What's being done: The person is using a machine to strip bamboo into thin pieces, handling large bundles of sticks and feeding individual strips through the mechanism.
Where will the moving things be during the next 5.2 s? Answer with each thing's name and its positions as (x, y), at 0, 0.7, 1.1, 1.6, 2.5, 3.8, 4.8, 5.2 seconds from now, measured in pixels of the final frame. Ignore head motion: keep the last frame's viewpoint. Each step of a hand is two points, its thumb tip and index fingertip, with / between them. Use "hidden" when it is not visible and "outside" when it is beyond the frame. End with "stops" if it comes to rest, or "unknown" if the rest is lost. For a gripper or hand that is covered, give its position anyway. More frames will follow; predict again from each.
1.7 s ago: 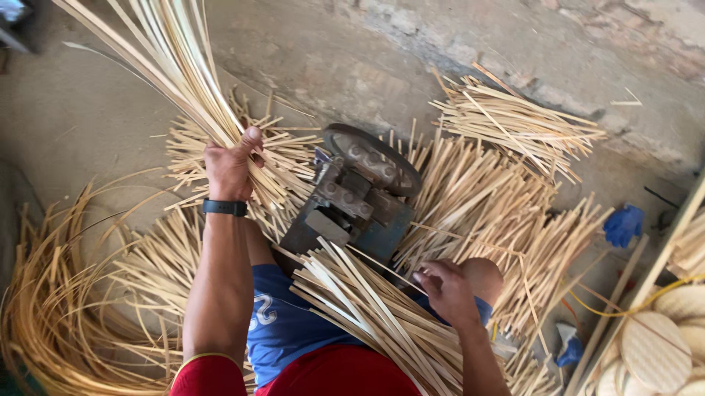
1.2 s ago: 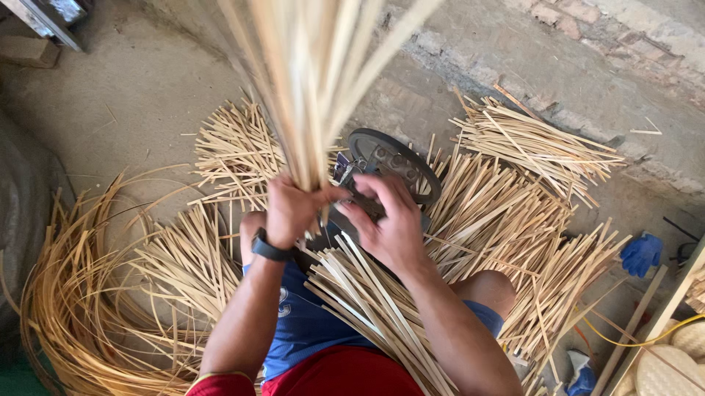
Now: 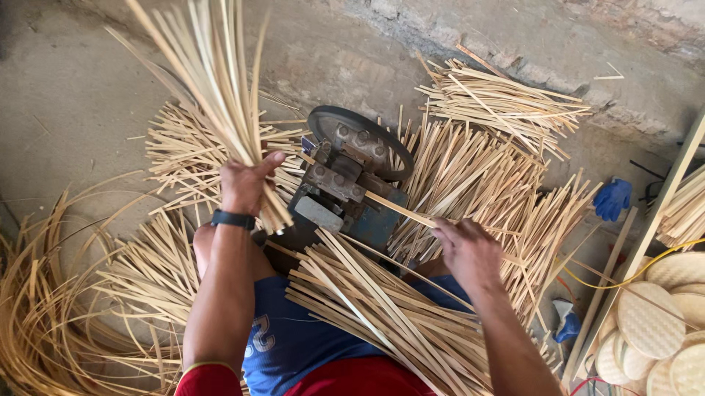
fanned bundle of bamboo strips: (226, 110) (196, 109) (223, 109) (255, 110) (241, 105) (210, 106) (239, 107) (222, 103)
single bamboo strip: (397, 208) (456, 274) hidden hidden hidden hidden hidden hidden
single bamboo strip: hidden hidden hidden hidden hidden hidden (218, 95) (475, 245)
left hand: (278, 153)/(264, 150) (240, 124)/(248, 131) (277, 139)/(267, 133) (292, 132)/(292, 134) (285, 134)/(276, 131) (259, 125)/(255, 122) (276, 127)/(278, 131) (267, 123)/(269, 134)
right hand: (436, 232)/(438, 222) (467, 283)/(466, 277) (483, 260)/(484, 253) (416, 282)/(417, 270) (425, 234)/(428, 226) (483, 278)/(482, 277) (449, 276)/(443, 271) (446, 236)/(447, 230)

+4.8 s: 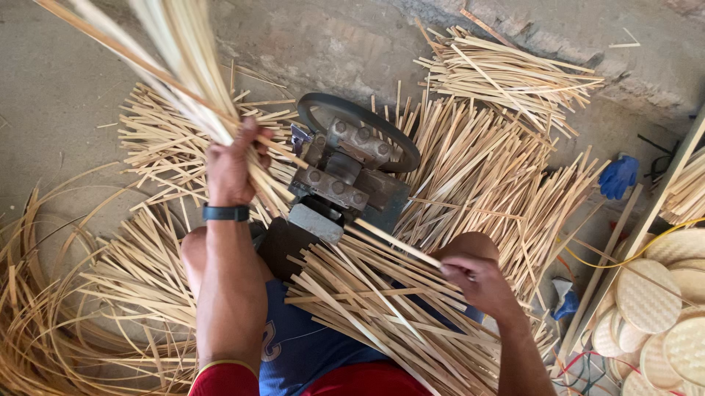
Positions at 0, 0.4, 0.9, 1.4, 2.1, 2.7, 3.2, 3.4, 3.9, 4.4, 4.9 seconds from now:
fanned bundle of bamboo strips: (204, 99) (183, 95) (221, 97) (211, 99) (215, 102) (165, 111) (208, 103) (226, 105) (191, 104) (207, 103) (223, 107)
single bamboo strip: (176, 86) (474, 242) hidden hidden hidden hidden hidden hidden hidden hidden hidden
single bamboo strip: hidden hidden (382, 199) (442, 278) hidden hidden hidden hidden hidden hidden hidden
single bamboo strip: hidden hidden hidden (183, 88) (378, 202) (456, 262) hidden hidden hidden hidden hidden
single bamboo strip: hidden hidden hidden hidden hidden hidden hidden (347, 182) (447, 269) hidden hidden
single bamboo strip: hidden hidden hidden hidden hidden hidden hidden hidden (171, 98) (480, 244) hidden
left hand: (250, 120)/(252, 124) (238, 116)/(243, 128) (274, 131)/(264, 125) (254, 119)/(256, 120) (269, 130)/(268, 131) (215, 116)/(224, 123) (264, 128)/(255, 123) (276, 133)/(269, 126) (234, 117)/(236, 118) (262, 128)/(251, 122) (275, 134)/(265, 123)
right hand: (446, 270)/(440, 265) (443, 232)/(444, 226) (424, 227)/(428, 215) (423, 278)/(423, 273) (418, 228)/(422, 223) (465, 269)/(461, 266) (435, 235)/(440, 229) (430, 237)/(437, 223) (453, 273)/(447, 267) (474, 249)/(473, 241) (430, 243)/(436, 227)

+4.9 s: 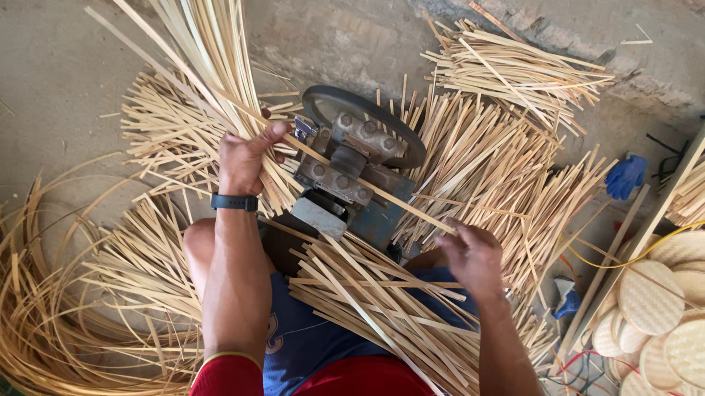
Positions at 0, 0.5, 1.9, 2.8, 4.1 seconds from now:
fanned bundle of bamboo strips: (229, 97) (220, 97) (234, 97) (211, 98) (231, 96)
single bamboo strip: (347, 174) (425, 281) hidden hidden hidden
left hand: (282, 125)/(271, 114) (265, 112)/(262, 104) (277, 118)/(271, 107) (264, 118)/(254, 109) (282, 125)/(278, 129)
right hand: (436, 238)/(442, 222) (421, 278)/(424, 278) (401, 272)/(404, 262) (528, 289)/(526, 276) (430, 281)/(426, 278)

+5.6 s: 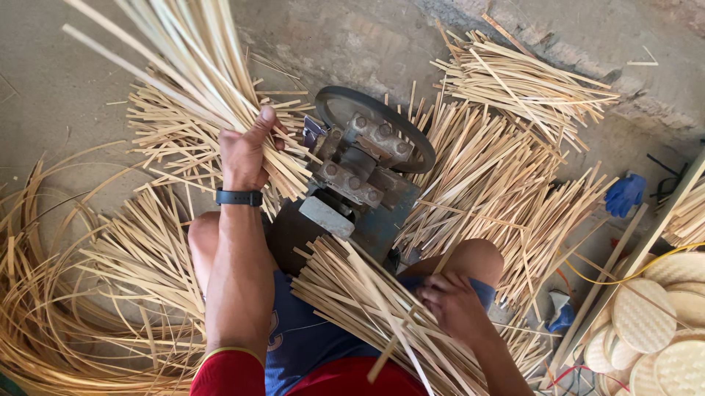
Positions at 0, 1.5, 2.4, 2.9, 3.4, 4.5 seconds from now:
fanned bundle of bamboo strips: (224, 93) (199, 99) (169, 88) (281, 104) (174, 81) (238, 75)
pale bamboo strip: hidden hidden hidden (316, 102) (477, 95) hidden
left hand: (270, 107)/(268, 106) (252, 121)/(240, 113) (218, 87)/(214, 83) (343, 181)/(326, 161) (265, 145)/(254, 137) (286, 108)/(278, 90)
right hand: (427, 305)/(417, 291) (471, 260)/(470, 256) (407, 234)/(406, 222) (343, 183)/(349, 160) (467, 165)/(466, 161) (418, 274)/(420, 268)

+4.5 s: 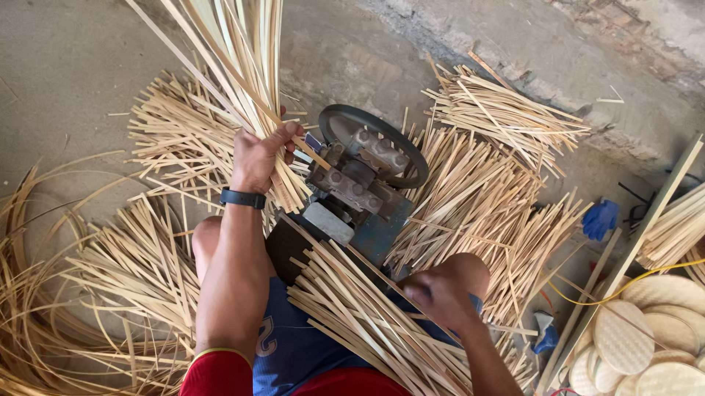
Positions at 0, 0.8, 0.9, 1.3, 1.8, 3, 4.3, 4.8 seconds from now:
fanned bundle of bamboo strips: (251, 93) (250, 103) (254, 105) (260, 104) (223, 110) (257, 105) (251, 104) (224, 107)
single bamboo strip: hidden (376, 200) (374, 198) (454, 323) hidden hidden hidden hidden
single bamboo strip: hidden hidden hidden (259, 104) (419, 309) hidden hidden hidden
single bamboo strip: hidden hidden hidden hidden hidden hidden (265, 116) (469, 320)
left hand: (294, 125)/(286, 109) (297, 136)/(280, 121) (301, 138)/(290, 126) (296, 127)/(287, 120) (262, 118)/(265, 121) (297, 132)/(294, 123) (292, 129)/(284, 115) (264, 114)/(266, 116)
right hand: (410, 289)/(411, 284) (439, 238)/(438, 231) (438, 244)/(436, 237) (407, 305)/(404, 300) (422, 316)/(417, 307) (398, 306)/(398, 301) (409, 290)/(408, 277) (488, 315)/(488, 307)

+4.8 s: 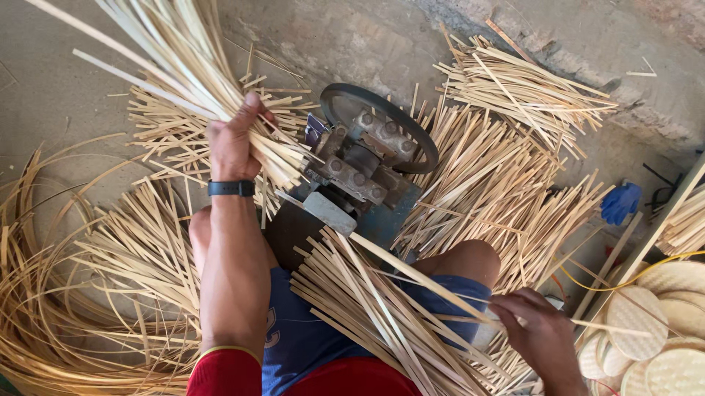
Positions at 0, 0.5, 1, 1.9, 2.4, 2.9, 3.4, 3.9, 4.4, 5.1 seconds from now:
fanned bundle of bamboo strips: (209, 88) (220, 84) (242, 85) (207, 89) (245, 90) (245, 94) outside (133, 277) (142, 268) (142, 268)
single bamboo strip: hidden hidden hidden hidden (405, 209) (381, 283) (397, 277) (403, 269) (423, 277) hidden
left hand: (254, 96)/(256, 97) (271, 105)/(263, 99) (293, 121)/(275, 99) (256, 108)/(245, 105) (294, 124)/(280, 106) (277, 112)/(275, 107) (71, 257)/(46, 265) (185, 303)/(155, 307) (183, 301)/(147, 310) (348, 341)/(332, 323)
right hand: (493, 306)/(494, 298) (498, 274)/(504, 264) (440, 232)/(443, 223) (522, 294)/(523, 289) (476, 256)/(482, 256) (385, 297)/(392, 281) (403, 292)/(401, 281) (403, 283)/(402, 271) (397, 282)/(404, 256) (394, 339)/(385, 287)

